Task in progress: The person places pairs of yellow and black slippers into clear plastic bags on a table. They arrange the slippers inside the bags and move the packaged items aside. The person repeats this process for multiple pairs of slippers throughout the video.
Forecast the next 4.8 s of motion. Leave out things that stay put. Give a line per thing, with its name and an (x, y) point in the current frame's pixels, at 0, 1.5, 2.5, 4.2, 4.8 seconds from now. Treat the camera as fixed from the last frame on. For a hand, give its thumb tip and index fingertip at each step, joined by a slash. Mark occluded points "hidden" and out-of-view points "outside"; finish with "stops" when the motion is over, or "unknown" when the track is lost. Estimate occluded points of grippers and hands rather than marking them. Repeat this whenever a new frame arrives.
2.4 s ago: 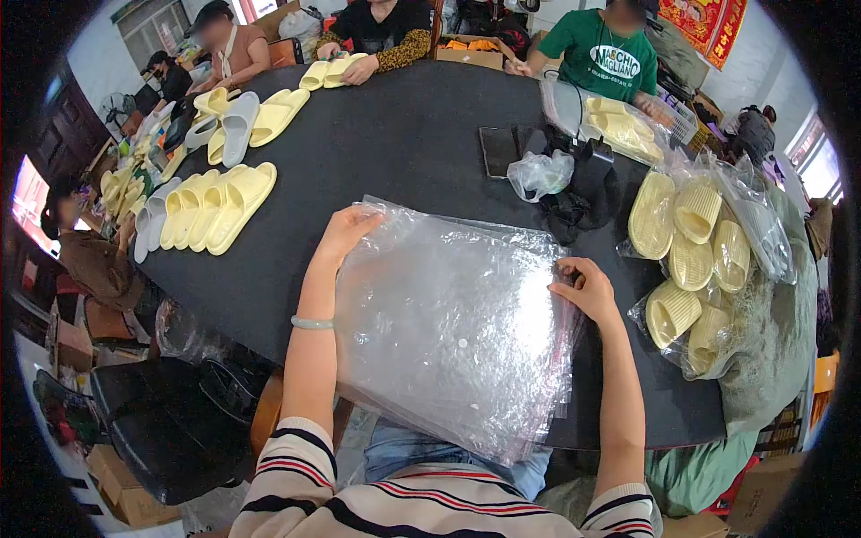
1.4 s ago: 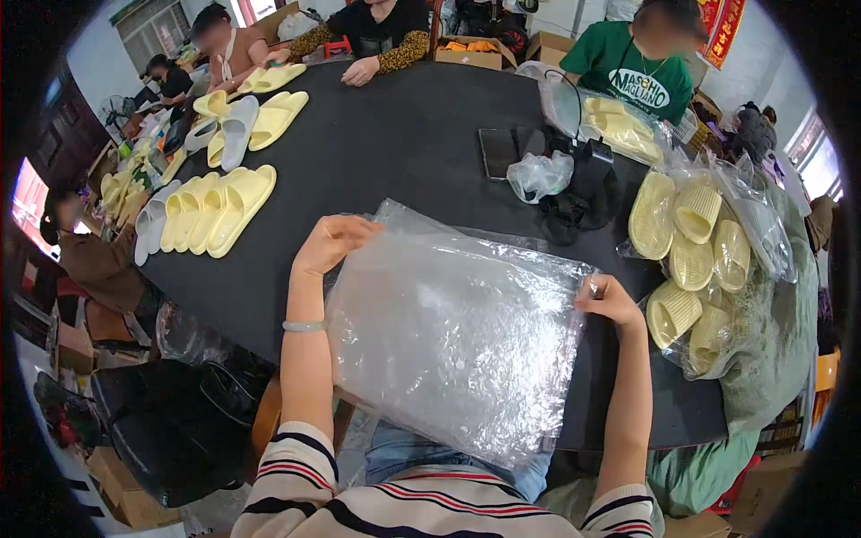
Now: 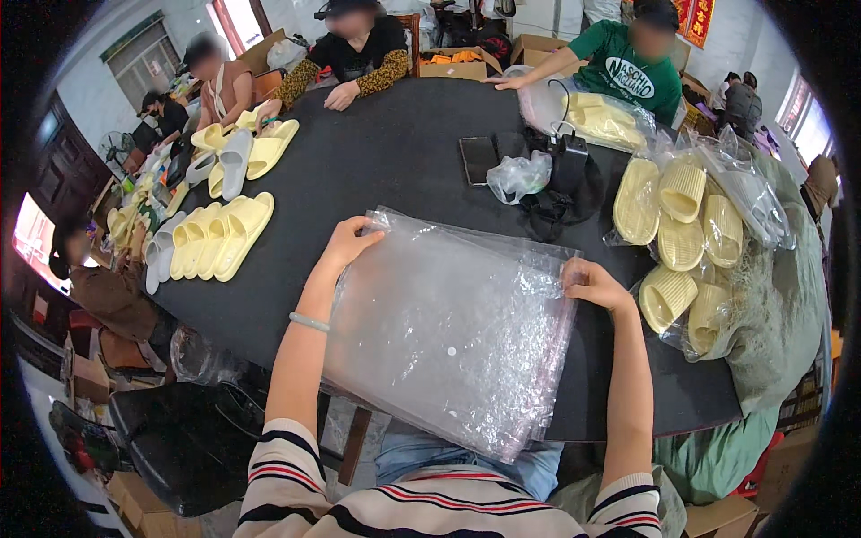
empty clear plastic bag: (448, 334) (428, 335) (429, 303) stops
left hand: (381, 235)/(376, 228) (352, 251)/(330, 224) (330, 252)/(315, 238) (336, 244)/(323, 205) (332, 260)/(340, 244)
right hand: (568, 295)/(564, 284) (558, 260)/(555, 248) (555, 261)/(552, 249) (576, 251)/(578, 237) (631, 231)/(641, 232)

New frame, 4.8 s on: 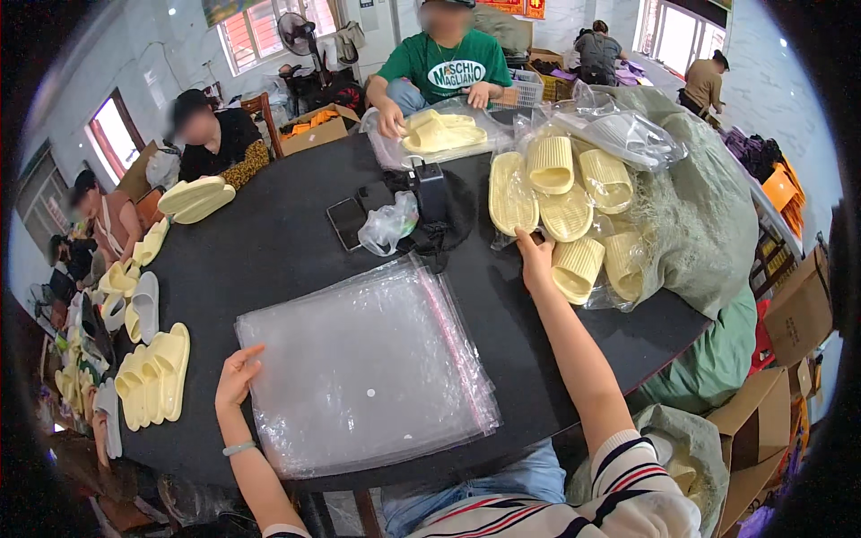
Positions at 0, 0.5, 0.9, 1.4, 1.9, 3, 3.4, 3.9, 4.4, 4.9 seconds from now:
clear plastic slipper bag: (535, 206) (545, 208) (593, 305) (318, 388) (316, 397) (342, 387) (344, 384) stops
pair of yellow slippers: (538, 203) (546, 210) (591, 314) (284, 405) (310, 404) (340, 386) stops
left hand: (256, 371)/(256, 353) (259, 360)/(260, 345) (259, 361)/(262, 349) (260, 361)/(262, 346) (256, 349)/(268, 343) (242, 339)/(257, 331) (241, 337)/(255, 335) (249, 339)/(260, 343) stops
right hand: (513, 225)/(524, 220) (561, 219)/(560, 218) (677, 288)/(685, 242) (334, 413)/(343, 243) (420, 335)/(427, 329) (482, 385)/(481, 381) (481, 377)/(488, 375) (449, 315)/(438, 308) (410, 272)/(404, 293) (448, 273)/(430, 310)

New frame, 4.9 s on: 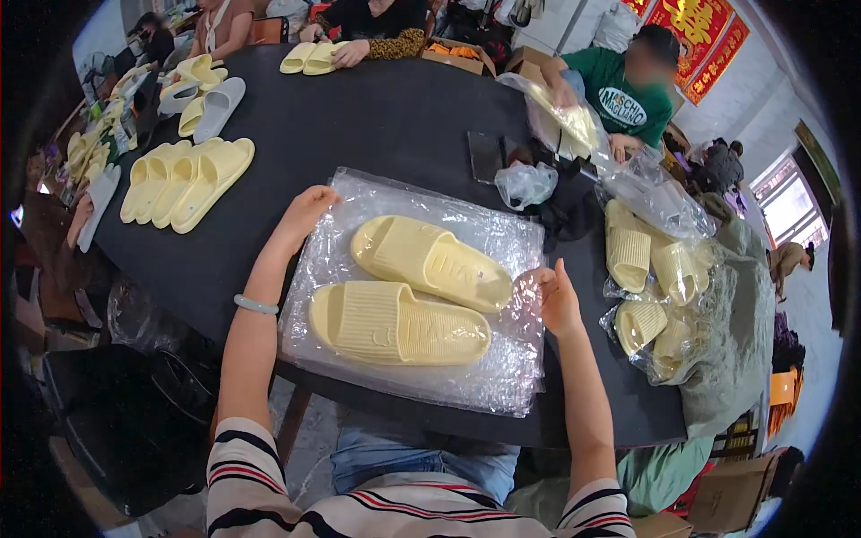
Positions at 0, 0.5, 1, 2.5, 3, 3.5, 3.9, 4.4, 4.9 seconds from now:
pair of yellow slippers: (414, 293) (414, 293) (411, 294) (474, 307) (452, 310) (495, 327) (568, 361) (548, 293) (440, 306)
left hand: (334, 192)/(340, 201) (324, 195)/(329, 199) (334, 194)/(337, 199) (335, 201)/(335, 212) (341, 201)/(332, 215) (341, 214)/(330, 215) (342, 214)/(331, 212) (337, 198)/(341, 207) (336, 193)/(338, 201)
right hand: (561, 262)/(528, 282) (515, 356)/(510, 357) (501, 324)/(491, 299) (530, 315)/(521, 297) (454, 317)/(460, 289) (510, 331)/(499, 310) (589, 365)/(585, 345) (583, 303)/(580, 279) (439, 301)/(446, 292)

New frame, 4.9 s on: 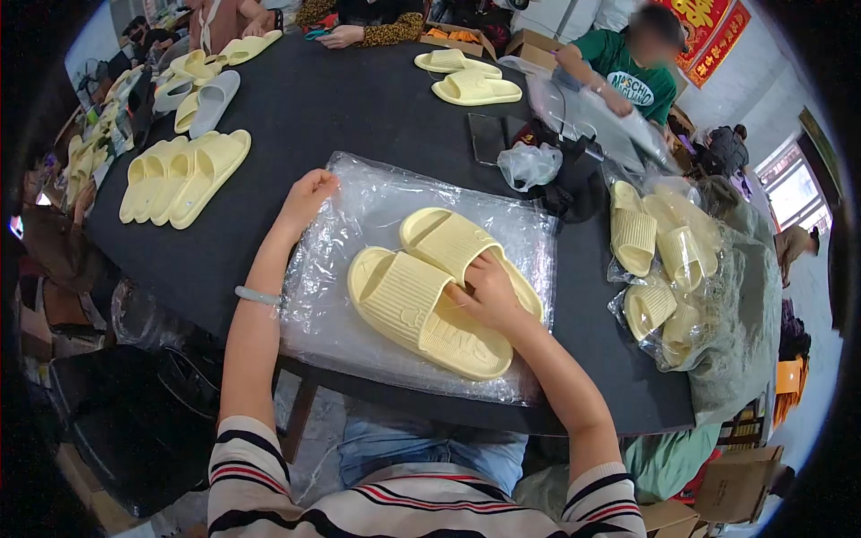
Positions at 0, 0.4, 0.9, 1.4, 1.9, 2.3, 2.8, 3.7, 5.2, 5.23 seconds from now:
pair of yellow slippers: (447, 292) (450, 291) (452, 291) (464, 295) (463, 295) (466, 293) (478, 295) (437, 280) (251, 193) (248, 193)
left hand: (337, 179)/(340, 187) (342, 165)/(347, 176) (338, 173)/(335, 169) (299, 255)/(285, 217) (300, 230)/(294, 211) (298, 226)/(294, 202) (367, 280)/(383, 244) (377, 260)/(390, 251) (258, 246)/(243, 211) (256, 245)/(241, 210)
right hand: (445, 287)/(452, 277) (444, 289)/(448, 276) (443, 288)/(447, 271) (434, 283)/(440, 264) (437, 281)/(443, 264) (434, 279)/(440, 259) (454, 280)/(455, 269) (504, 244)/(495, 236) (508, 251)/(504, 242) (508, 251)/(504, 242)

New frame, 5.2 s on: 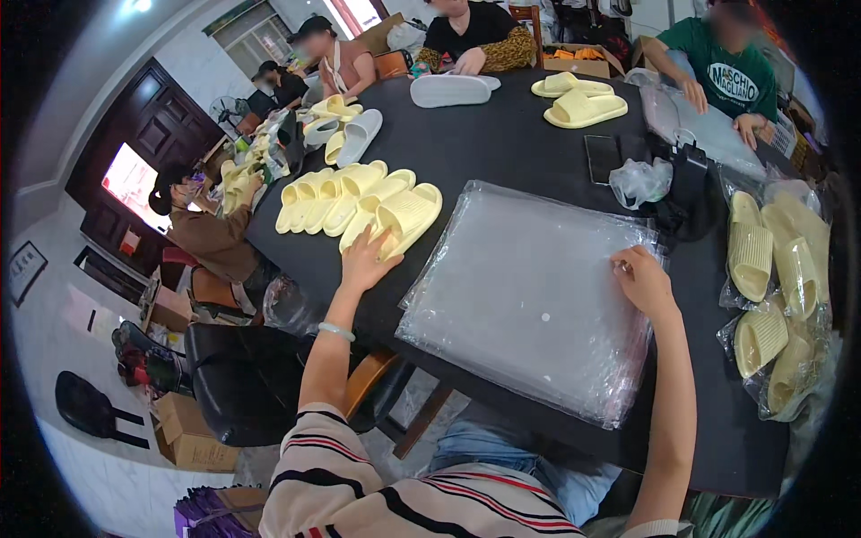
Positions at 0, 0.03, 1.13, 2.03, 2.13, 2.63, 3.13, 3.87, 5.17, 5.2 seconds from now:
pair of yellow slippers: (391, 215) (389, 215) (344, 212) (335, 213) stops
clear plastic slipper bag: (770, 256) (770, 256) (770, 256) (770, 256) (770, 256) (770, 256) (770, 256) (770, 256) (823, 218) (827, 209)
pair of yellow slippers: (770, 258) (770, 258) (770, 258) (770, 258) (770, 258) (770, 258) (770, 258) (770, 258) (826, 226) hidden
left hand: (399, 259)/(387, 230) (398, 258)/(386, 230) (357, 242)/(342, 224) (398, 224)/(393, 214) (419, 227)/(420, 219) (451, 272)/(446, 230) (448, 276)/(450, 240) (451, 276)/(451, 240) stops
right hand: (620, 271)/(616, 262) (620, 272)/(616, 262) (621, 272)/(620, 263) (645, 241)/(650, 221) (661, 235)/(672, 216) (633, 256)/(651, 226) (642, 252)/(644, 240) (794, 293)/(819, 297) unknown

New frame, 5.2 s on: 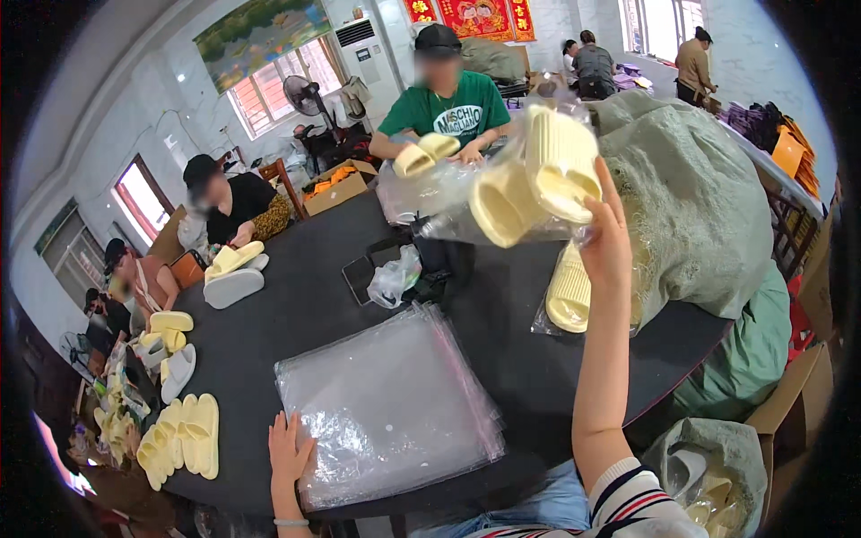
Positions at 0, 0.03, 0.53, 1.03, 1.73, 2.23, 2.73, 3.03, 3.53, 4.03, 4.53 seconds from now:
clear plastic slipper bag: (527, 182) (520, 175) (366, 341) (389, 428) (389, 432) (369, 427) (376, 402) (376, 407) (371, 411) stops
pair of yellow slippers: (538, 182) (531, 175) (373, 340) (388, 419) (392, 423) (376, 416) (377, 396) (371, 395) (364, 400) (370, 406) (381, 415)
left hand: (312, 442)/(293, 416) (313, 441)/(294, 415) (312, 443)/(295, 417) (308, 441)/(294, 418) (290, 455)/(293, 461) (255, 410)/(256, 421) (270, 394)/(254, 376) (289, 427)/(263, 405) (288, 452)/(266, 429) (287, 448)/(279, 436) (294, 447)/(287, 437)
right hand: (587, 202)/(594, 166) (584, 201)/(593, 162) (368, 414)/(360, 384) outside/(337, 531) (438, 329)/(445, 342) (422, 323)/(415, 352) (402, 329)/(381, 345) (440, 383)/(438, 382) (443, 383)/(429, 384) (384, 394)/(387, 381) (382, 427)/(379, 416)

